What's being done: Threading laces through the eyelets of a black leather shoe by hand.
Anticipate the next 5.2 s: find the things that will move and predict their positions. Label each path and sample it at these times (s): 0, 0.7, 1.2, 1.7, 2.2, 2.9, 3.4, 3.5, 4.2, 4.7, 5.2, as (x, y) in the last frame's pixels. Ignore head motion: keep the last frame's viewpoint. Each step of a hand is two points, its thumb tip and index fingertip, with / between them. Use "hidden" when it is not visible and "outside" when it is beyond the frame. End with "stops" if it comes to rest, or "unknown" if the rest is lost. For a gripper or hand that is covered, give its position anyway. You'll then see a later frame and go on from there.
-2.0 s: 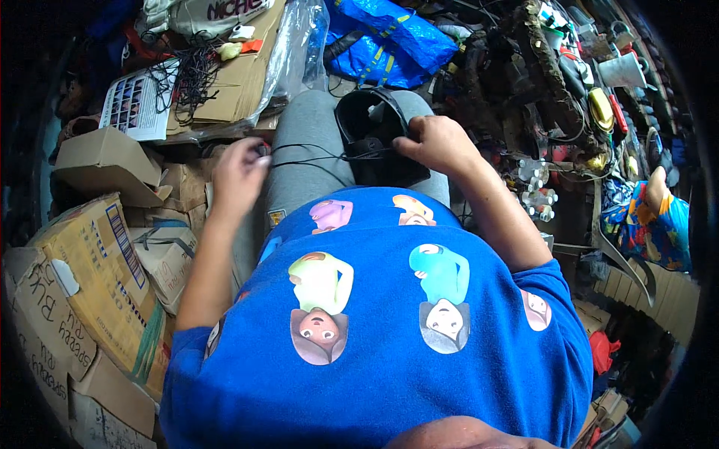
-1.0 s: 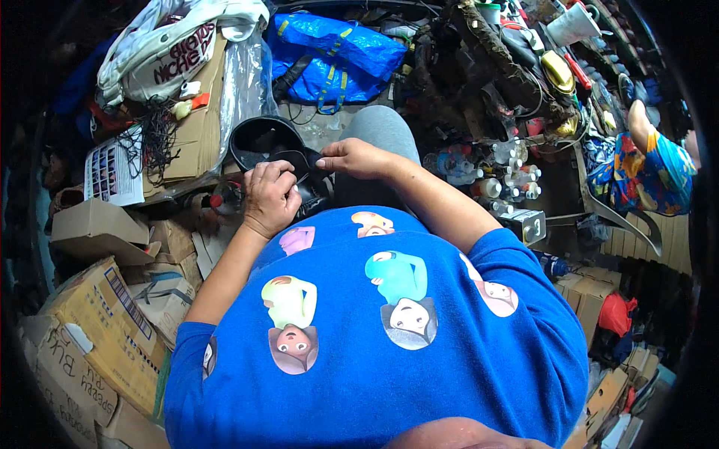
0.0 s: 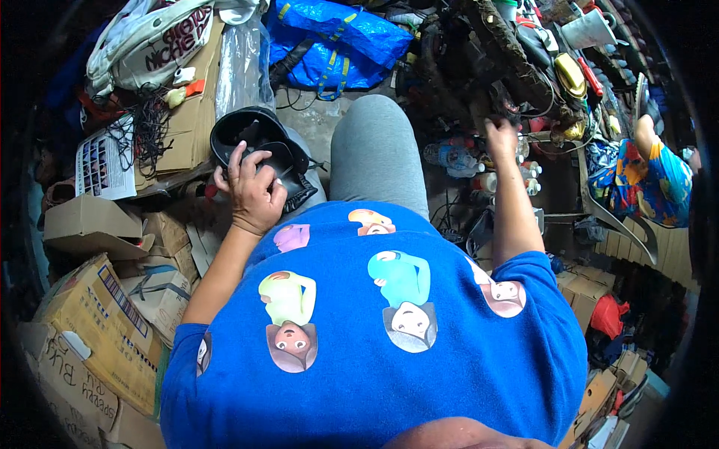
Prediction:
black leather shoe upper: (261, 153) (277, 123) (266, 129) (262, 132) (259, 127) (265, 135) (299, 141) (303, 136) (315, 124) (306, 140) (284, 145)
blue-handled scissors: hidden hidden (444, 165) (332, 155) (326, 163) (329, 115) (326, 109) (330, 98) (357, 81) (358, 90) (500, 143)
left hand: (274, 184)/(270, 183) (287, 149)/(282, 147) (281, 152)/(274, 150) (281, 156)/(275, 155) (283, 157)/(276, 155) (285, 163)/(278, 162) (84, 122)/(80, 117) unknown
right hand: (487, 118)/(491, 120) (513, 131)/(523, 133) (481, 190)/(443, 190) (351, 147)/(350, 176) (338, 174)/(343, 179) (326, 149)/(336, 134) (317, 142)/(318, 127) (322, 136)/(320, 121) (338, 117)/(339, 104) (343, 128)/(349, 108) (494, 145)/(505, 149)

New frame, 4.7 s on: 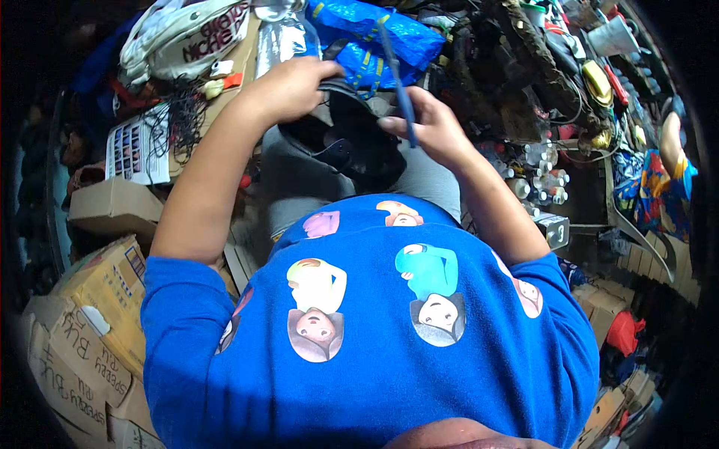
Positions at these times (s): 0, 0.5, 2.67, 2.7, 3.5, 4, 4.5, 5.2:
black leather shoe upper: (346, 135) (324, 138) (384, 125) (383, 125) (378, 132) (381, 136) (389, 136) (397, 143)
blue-handled scissors: (399, 90) (531, 152) hidden hidden hidden hidden hidden hidden
left hand: (309, 97)/(338, 77) (299, 125)/(289, 107) (359, 91)/(339, 50) (360, 87)/(345, 45) (348, 67)/(341, 70) (333, 63)/(326, 75) (340, 91)/(341, 69) (353, 120)/(353, 91)
right hand: (383, 125)/(390, 106) (526, 154)/(536, 158) (391, 92)/(380, 88) (389, 91)/(377, 88) (372, 108)/(365, 97) (366, 109)/(366, 100) (377, 110)/(373, 101) (377, 129)/(369, 101)

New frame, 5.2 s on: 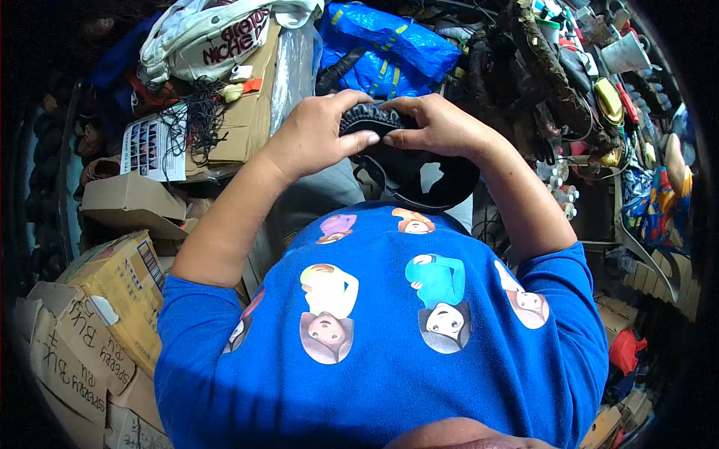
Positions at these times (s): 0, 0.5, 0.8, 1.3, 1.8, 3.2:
black leather shoe upper: (409, 157) (413, 161) (413, 167) (420, 173) (411, 171) (451, 183)
left hand: (368, 133)/(368, 104) (355, 135)/(365, 112) (356, 147)/(368, 127) (373, 153)/(373, 136) (370, 137)/(371, 147) (384, 189)/(390, 170)
right hand: (390, 142)/(383, 114) (399, 139)/(385, 116) (406, 151)/(392, 127) (397, 149)/(398, 137) (446, 169)/(431, 143) (493, 182)/(509, 181)

